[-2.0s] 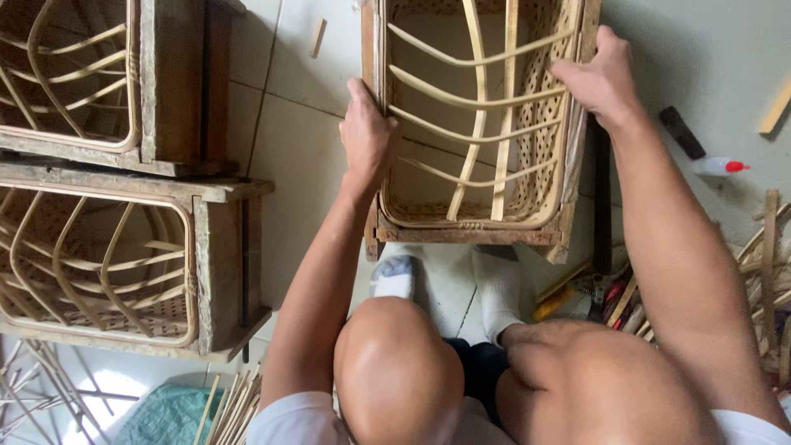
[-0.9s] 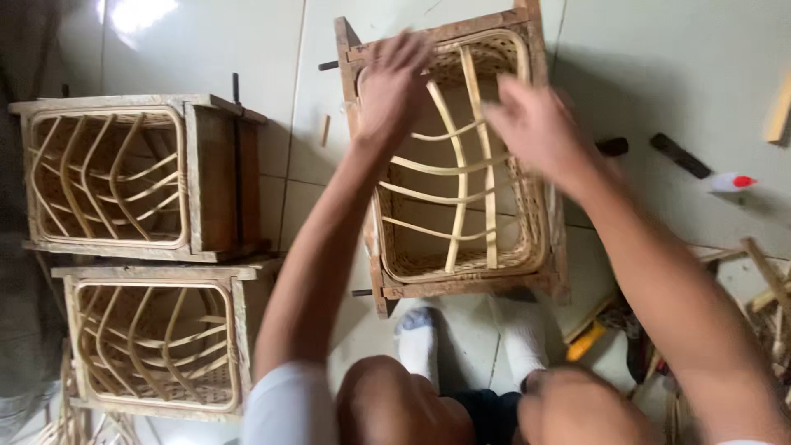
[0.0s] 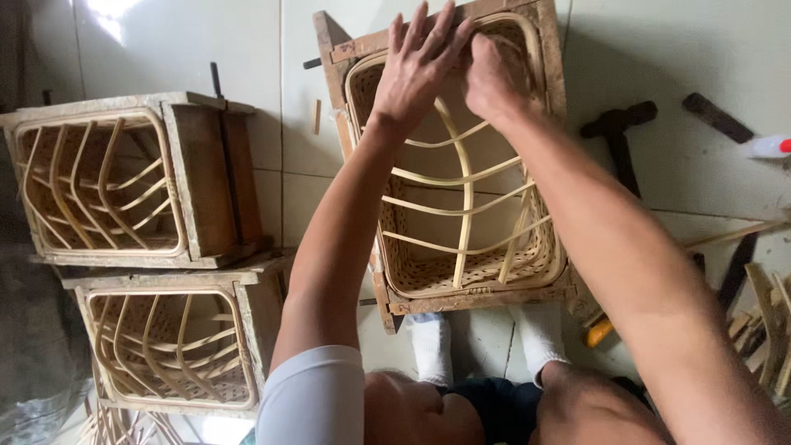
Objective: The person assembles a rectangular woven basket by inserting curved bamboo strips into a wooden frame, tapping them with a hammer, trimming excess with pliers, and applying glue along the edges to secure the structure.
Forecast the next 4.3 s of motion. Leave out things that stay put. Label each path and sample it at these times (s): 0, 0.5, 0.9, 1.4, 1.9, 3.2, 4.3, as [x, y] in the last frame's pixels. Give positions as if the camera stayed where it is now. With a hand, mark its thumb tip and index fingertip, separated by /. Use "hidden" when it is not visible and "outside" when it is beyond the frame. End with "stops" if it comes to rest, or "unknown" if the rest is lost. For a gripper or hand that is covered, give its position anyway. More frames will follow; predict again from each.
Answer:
woven basket in wooden frame: [452, 161] [440, 169] [430, 175] [439, 182] [432, 178] [445, 164] [426, 195]
dark hammer: [624, 167] [624, 167] [609, 187] [631, 305] [594, 174] [494, 93] [416, 286]
left hand: [440, 68]/[468, 21] [393, 90]/[411, 53] [419, 317]/[424, 290] [412, 320]/[440, 297] [388, 299]/[356, 274] [379, 287]/[365, 266] [343, 309]/[340, 281]
right hand: [468, 51]/[462, 47] [506, 80]/[510, 57] [590, 169]/[609, 158] [624, 316]/[626, 303] [577, 159]/[585, 174] [436, 47]/[448, 56] [431, 291]/[413, 258]

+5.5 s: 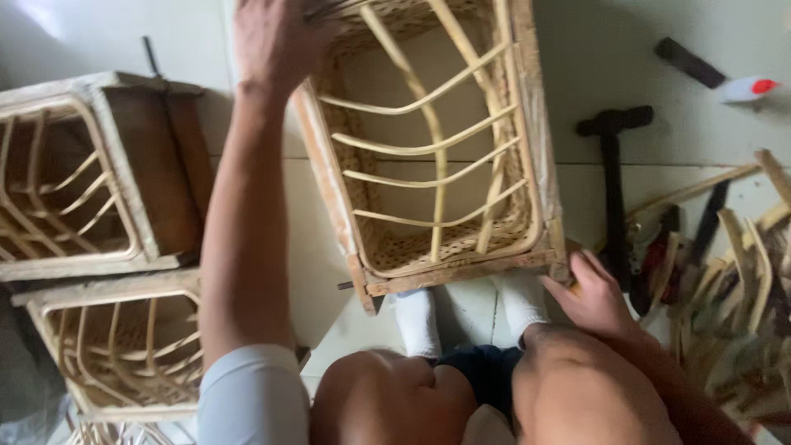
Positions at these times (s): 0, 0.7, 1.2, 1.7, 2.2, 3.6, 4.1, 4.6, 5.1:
woven basket in wooden frame: [426, 136] [365, 81] [385, 146] [414, 160] [392, 170] [411, 158] [383, 153] [389, 154] [387, 174]
right hand: [549, 288]/[560, 269] [695, 99]/[710, 86] [610, 237]/[617, 226] [642, 274]/[673, 260] [664, 250]/[685, 247] [669, 229]/[689, 206] [689, 114]/[763, 83] [659, 177]/[669, 168] [661, 236]/[661, 229]

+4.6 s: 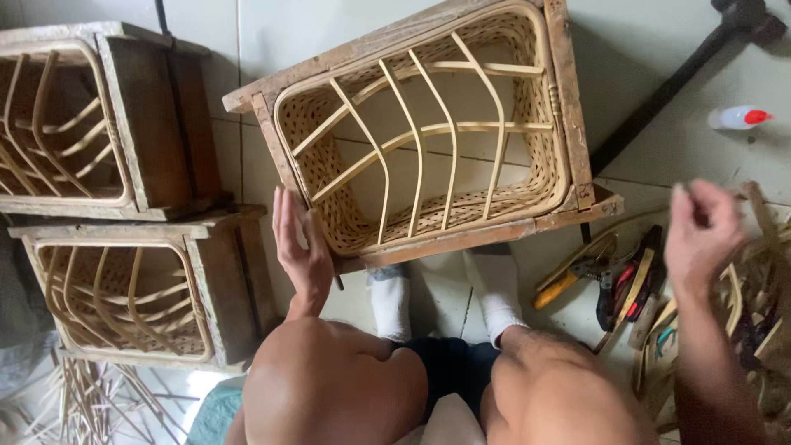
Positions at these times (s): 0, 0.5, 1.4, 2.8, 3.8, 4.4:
woven basket in wooden frame: [420, 133] [414, 153] [419, 157] [439, 152] [413, 165] [417, 155]
red-handled pliers: [630, 278] [630, 278] [630, 278] [669, 311] [482, 211] [401, 118]
short bamboo strip: [634, 287] [634, 287] [649, 292] hidden hidden hidden
left hand: [311, 211]/[288, 188] [349, 64]/[341, 36] [365, 68]/[352, 48] [371, 60]/[375, 56] [405, 69]/[408, 42] [405, 64]/[408, 47]
right hand: [677, 204]/[689, 197] [672, 262]/[673, 255] [643, 305]/[659, 302] [665, 315]/[702, 317] [590, 236]/[571, 188] [476, 142]/[472, 134]

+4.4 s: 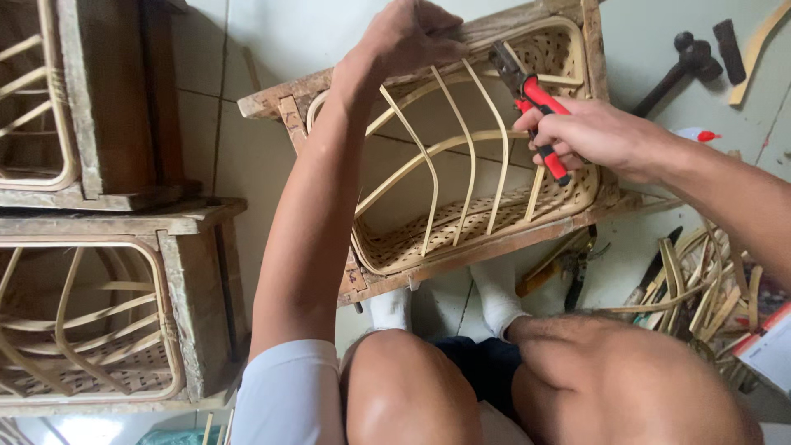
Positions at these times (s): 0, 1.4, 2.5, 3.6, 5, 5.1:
woven basket in wooden frame: [451, 148] [450, 147] [451, 157] [450, 146] [481, 145] [483, 143]
red-handled pliers: [534, 109] [504, 110] [484, 132] [592, 94] [635, 235] [575, 262]
left hand: [453, 55]/[453, 39] [367, 88]/[375, 37] [355, 228]/[297, 184] [359, 233]/[304, 191] [366, 253]/[343, 226] [370, 252]/[345, 222]
right hand: [539, 138]/[519, 131] [523, 134]/[504, 133] [504, 137]/[503, 159] [584, 103]/[569, 116] [618, 264]/[604, 239] [580, 270]/[554, 239]

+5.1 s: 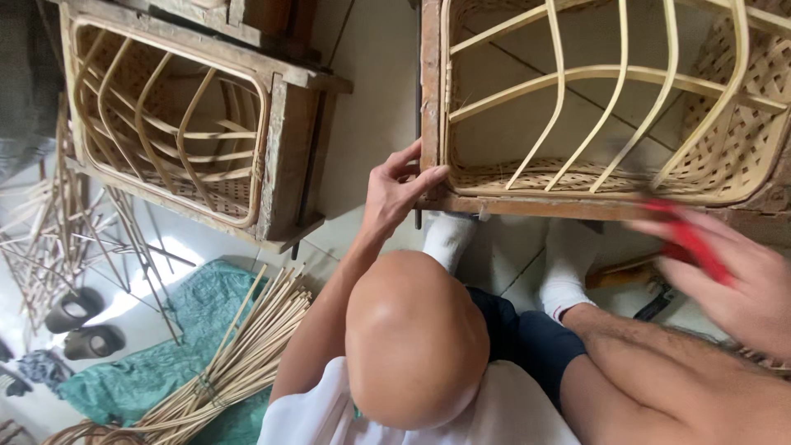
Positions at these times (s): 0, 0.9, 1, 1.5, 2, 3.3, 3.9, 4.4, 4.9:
woven basket in wooden frame: [612, 89] [593, 76] [597, 76] [591, 77] [589, 82] [607, 96] [548, 99] [552, 81] [548, 91]
red-handled pliers: [677, 229] [501, 152] [502, 151] [486, 152] [485, 150] [532, 139] [723, 289] [684, 273] [684, 273]
left hand: [441, 171]/[426, 137] [442, 160]/[425, 133] [441, 161]/[425, 133] [438, 159]/[425, 131] [440, 158]/[423, 128] [433, 215]/[422, 187] [445, 221]/[453, 190] [447, 207]/[453, 190] [447, 229]/[442, 190]
right hand: [666, 269]/[649, 227] [548, 191]/[569, 199] [550, 191]/[573, 200] [526, 184]/[545, 186] [534, 185]/[556, 187] [580, 189]/[575, 170] [692, 322]/[689, 308] [769, 235]/outside outside

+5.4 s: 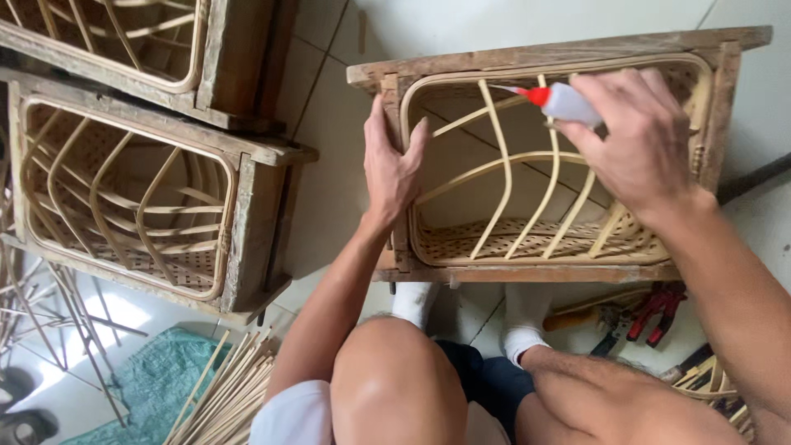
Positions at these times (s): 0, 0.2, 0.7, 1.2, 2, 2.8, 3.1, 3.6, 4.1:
woven basket in wooden frame: [556, 163] [556, 158] [554, 161] [550, 163] [544, 166] [533, 166] [526, 165] [519, 163] [514, 159]
glue bottle with red cap: [562, 103] [532, 82] [517, 81] [525, 84] [584, 83] [641, 75] [640, 74] [666, 74] [720, 72]
left hand: [424, 123]/[376, 92] [420, 121]/[383, 94] [421, 122]/[382, 95] [421, 124]/[383, 97] [419, 124]/[382, 97] [410, 118]/[375, 93] [406, 119]/[375, 91] [402, 120]/[376, 94] [399, 120]/[379, 96]
right hand: [561, 123]/[580, 88] [537, 103]/[547, 66] [521, 94]/[532, 67] [533, 98]/[542, 69] [590, 99]/[602, 74] [654, 88]/[663, 67] [658, 91]/[665, 68] [691, 89]/[694, 74] [743, 101]/[754, 80]

